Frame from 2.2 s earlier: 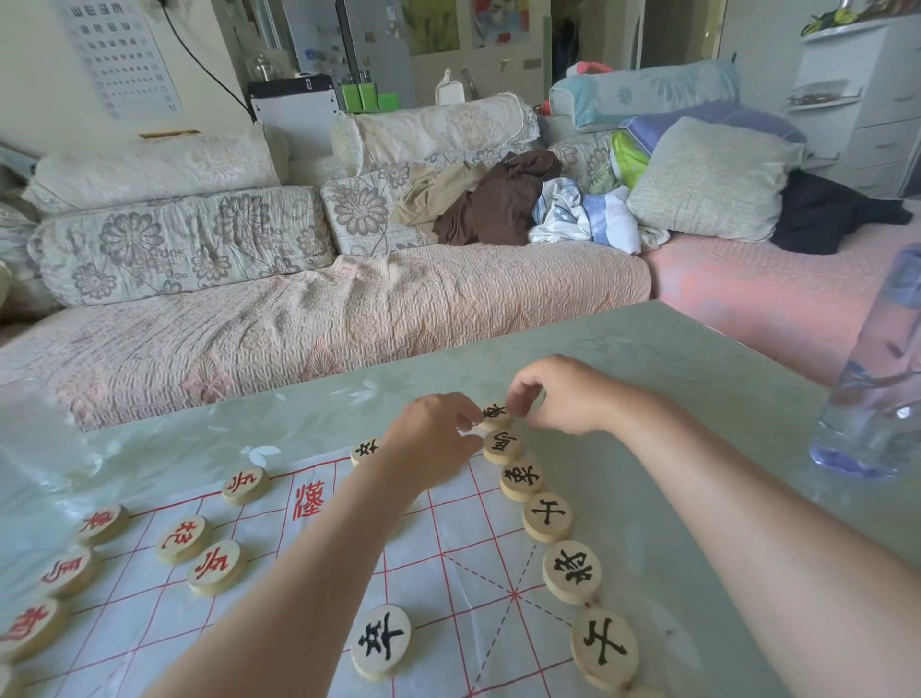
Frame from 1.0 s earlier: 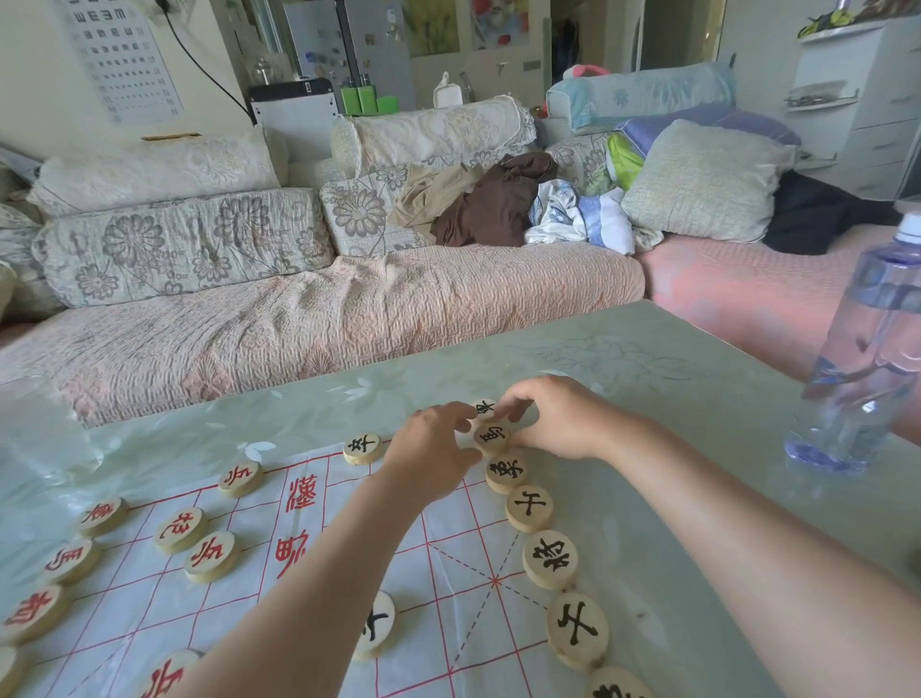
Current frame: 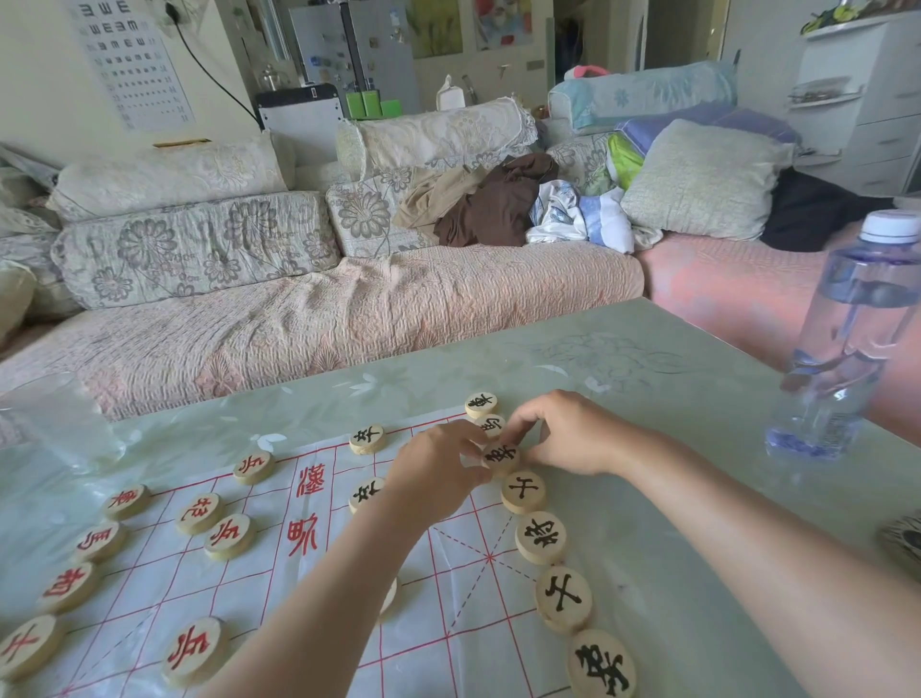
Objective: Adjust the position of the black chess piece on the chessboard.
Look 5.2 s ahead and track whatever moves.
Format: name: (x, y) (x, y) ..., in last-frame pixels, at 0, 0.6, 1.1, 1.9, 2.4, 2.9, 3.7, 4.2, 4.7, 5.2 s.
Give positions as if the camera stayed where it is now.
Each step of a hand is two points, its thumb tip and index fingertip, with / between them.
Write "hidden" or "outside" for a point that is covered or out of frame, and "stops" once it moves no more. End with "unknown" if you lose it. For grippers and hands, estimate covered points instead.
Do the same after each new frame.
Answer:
left hand: (489, 470)/(486, 440) (491, 481)/(494, 458) (499, 497)/(504, 469) (511, 508)/(506, 468) (500, 517)/(505, 480) (519, 558)/(523, 522) (535, 607)/(540, 577) (518, 599)/(533, 558) (530, 596)/(540, 557) (543, 623)/(547, 566)
right hand: (511, 460)/(502, 446) (554, 466)/(537, 456) (528, 507)/(521, 469) (535, 505)/(525, 478) (556, 491)/(545, 485) (563, 551)/(550, 521) (589, 605)/(573, 579) (588, 611)/(564, 574) (585, 623)/(573, 581) (589, 623)/(574, 582)

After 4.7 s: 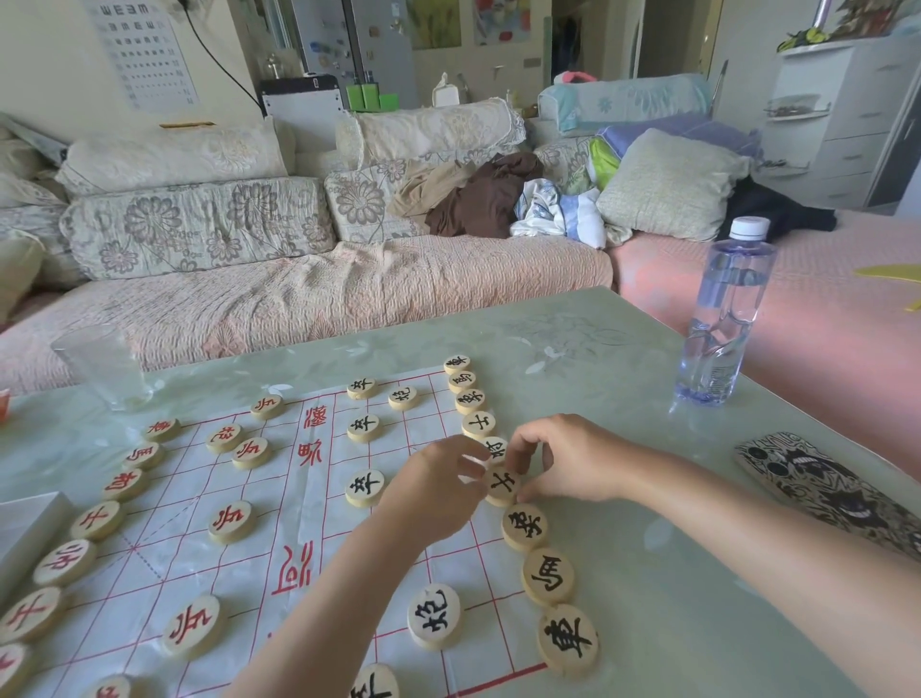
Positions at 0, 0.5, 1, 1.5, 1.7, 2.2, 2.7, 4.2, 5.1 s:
left hand: (480, 482)/(489, 458) (489, 500)/(494, 463) (497, 497)/(492, 454) (502, 524)/(508, 490) (509, 532)/(519, 495) (503, 537)/(508, 495) (511, 542)/(507, 494) (513, 591)/(518, 532) (531, 597)/(530, 544)
right hand: (517, 499)/(511, 471) (520, 498)/(511, 470) (523, 498)/(512, 472) (545, 519)/(538, 499) (543, 537)/(532, 504) (540, 539)/(520, 502) (543, 537)/(524, 502) (551, 608)/(538, 563) (560, 611)/(547, 565)

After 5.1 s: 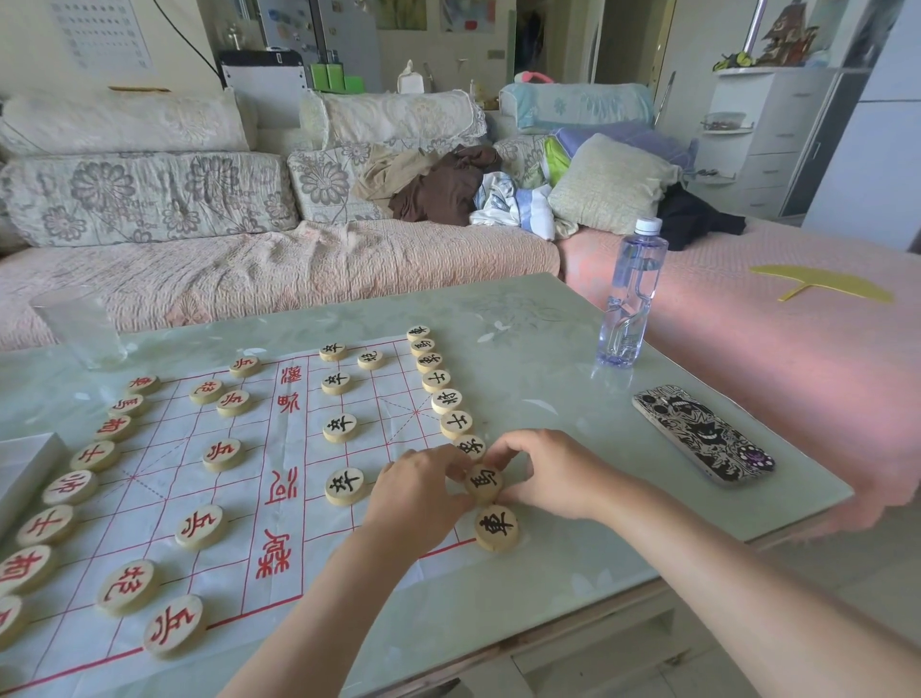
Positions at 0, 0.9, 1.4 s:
left hand: (473, 491)/(474, 457) (477, 539)/(486, 508) (492, 538)/(488, 513)
right hand: (493, 498)/(486, 468) (508, 547)/(510, 514) (515, 543)/(509, 508)

